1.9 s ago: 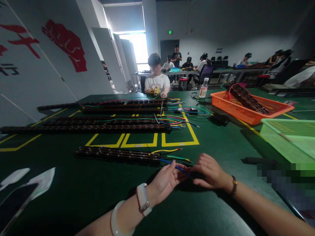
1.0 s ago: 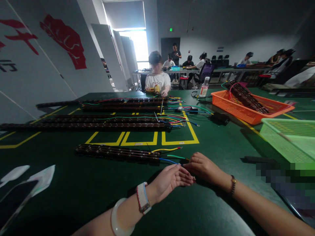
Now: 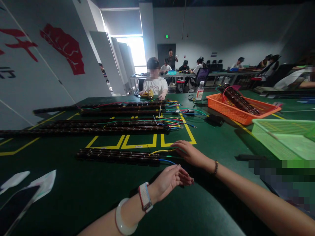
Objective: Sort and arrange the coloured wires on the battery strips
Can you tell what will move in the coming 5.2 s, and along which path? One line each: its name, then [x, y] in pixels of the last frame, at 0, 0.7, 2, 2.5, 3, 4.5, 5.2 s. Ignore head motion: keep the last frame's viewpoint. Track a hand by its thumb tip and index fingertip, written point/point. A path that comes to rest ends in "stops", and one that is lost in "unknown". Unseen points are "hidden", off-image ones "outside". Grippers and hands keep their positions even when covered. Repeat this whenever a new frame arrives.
yellow wire with red tip: [164, 151] [165, 153] [164, 160] [167, 164] [167, 164] [167, 164] [164, 158]
green wire with yellow tip: [171, 157] [168, 157] [176, 162] [178, 166] [176, 166] [179, 172] [177, 165]
left hand: [180, 165]/[187, 174] [176, 159]/[188, 170] [172, 160]/[179, 162] [174, 159]/[182, 161] [173, 158]/[183, 160] [174, 160]/[184, 158] [173, 159]/[177, 159]
right hand: [177, 152]/[171, 148] [173, 161]/[178, 162] [177, 161]/[177, 161] [175, 162]/[179, 174] [175, 162]/[171, 172] [174, 168]/[174, 178] [179, 164]/[177, 164]

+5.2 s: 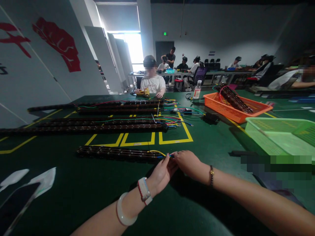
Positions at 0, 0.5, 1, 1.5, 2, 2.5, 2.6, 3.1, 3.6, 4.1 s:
yellow wire with red tip: [162, 154] [163, 154] [162, 153] [164, 153] [167, 147] [164, 144] stops
green wire with yellow tip: [174, 161] [173, 157] [175, 156] [174, 157] [176, 157] [175, 153] [175, 152] [174, 152] [173, 152] [170, 145]
right hand: [177, 160]/[174, 160] [179, 164]/[181, 163] [183, 164]/[180, 161] [182, 164]/[181, 164] [182, 145]/[182, 146] [178, 142]/[176, 142] [177, 143]/[176, 143] [184, 153]/[188, 154] [184, 154]/[188, 158] [181, 142]/[184, 147]

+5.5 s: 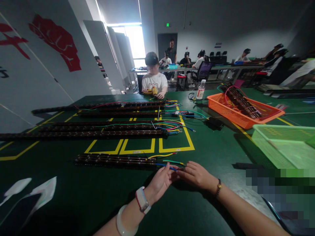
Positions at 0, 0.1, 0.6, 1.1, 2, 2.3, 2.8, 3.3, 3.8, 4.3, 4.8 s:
yellow wire with red tip: [163, 155] [163, 155] [163, 155] [163, 156] [160, 159] [159, 159] [157, 161] [158, 162] [161, 165] stops
green wire with yellow tip: [173, 161] [173, 161] [172, 162] [171, 162] [165, 164] hidden hidden hidden [174, 169] [170, 168] [170, 166]
blue wire: [172, 168] [172, 168] [168, 166] [168, 167] [163, 167] [161, 166] [158, 167] [158, 168] [167, 166] stops
left hand: [171, 163]/[177, 167] [171, 163]/[178, 167] [177, 168]/[184, 181] [178, 168]/[183, 181] [177, 169]/[183, 182] [175, 168]/[183, 172] [166, 163]/[169, 163] [167, 164]/[170, 165] [167, 163]/[172, 161] [165, 163]/[175, 161] [166, 163]/[172, 165]
right hand: [182, 178]/[176, 173] [183, 173]/[177, 169] [180, 173]/[177, 170] [177, 159]/[174, 156] [165, 170]/[168, 169] [166, 167]/[172, 167] [167, 169]/[168, 167] [170, 171]/[168, 165] [172, 169]/[173, 161] [171, 170]/[174, 179] [172, 169]/[173, 168]

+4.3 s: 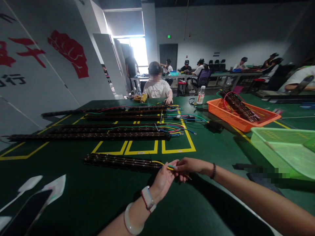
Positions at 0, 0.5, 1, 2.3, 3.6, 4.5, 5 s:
yellow wire with red tip: [163, 165] [163, 165] [164, 164] [166, 165] [167, 157] stops
green wire with yellow tip: [173, 167] [172, 165] [174, 167] [176, 164] [179, 169] stops
right hand: [174, 168]/[177, 177] [175, 167]/[175, 168] [180, 170]/[180, 168] [187, 174]/[184, 170] [181, 153]/[182, 153] [179, 151]/[179, 149] [188, 175]/[192, 176]

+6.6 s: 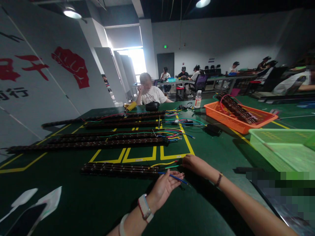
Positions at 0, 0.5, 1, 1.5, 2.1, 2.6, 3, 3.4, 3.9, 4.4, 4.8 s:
yellow wire with red tip: [165, 164] [165, 164] [165, 164] [165, 164] [165, 164] [162, 164] [162, 166] [163, 164] [158, 168] [158, 170] [161, 172]
green wire with yellow tip: [173, 167] [172, 169] [175, 170] [175, 170] [174, 170] [168, 169] [168, 170] [165, 170] [168, 171] [171, 173] [174, 171]
blue wire: [175, 177] [175, 177] [173, 175] [168, 173] [166, 174] [164, 174] [164, 174] [163, 173] [160, 173] [160, 174] [170, 173]
left hand: [170, 168]/[177, 173] [170, 169]/[177, 173] [169, 168]/[177, 173] [175, 172]/[182, 184] [176, 173]/[181, 183] [177, 174]/[181, 185] [177, 175]/[181, 186] [173, 171]/[182, 179] [169, 168]/[172, 171] [168, 169]/[175, 172] [169, 169]/[177, 171]
right hand: [183, 165]/[182, 165] [184, 171]/[184, 170] [184, 184]/[187, 185] unknown

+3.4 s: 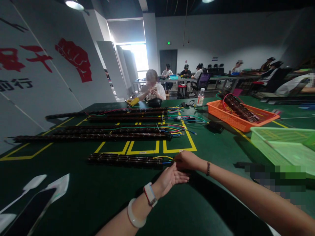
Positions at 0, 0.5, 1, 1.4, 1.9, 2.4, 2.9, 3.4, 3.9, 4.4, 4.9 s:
yellow wire with red tip: [166, 157] [162, 159] [162, 161] [166, 163] [166, 163] [168, 161] [167, 161] [167, 157] stops
green wire with yellow tip: [168, 162] [171, 163] [175, 164] [178, 163] [177, 162] [178, 164] [179, 166] [179, 167] [179, 167] [179, 167] [180, 165]
blue wire: [167, 164] [164, 164] [163, 165] [173, 164] [174, 163] [175, 165] [176, 165] [177, 165] stops
left hand: [176, 162]/[185, 170] [172, 160]/[175, 163] [171, 160]/[178, 163] [172, 161]/[180, 163] [174, 161]/[180, 162] [170, 158]/[180, 162] [171, 159]/[180, 164] [172, 160]/[181, 165] stops
right hand: [176, 163]/[178, 165] [174, 168]/[171, 165] [179, 164]/[177, 160] [187, 166]/[187, 166] [184, 166]/[185, 166] [183, 158]/[187, 159] [183, 158]/[181, 158] [180, 154]/[181, 154] [178, 150]/[177, 150] [191, 174]/[195, 173] [190, 169]/[194, 171]

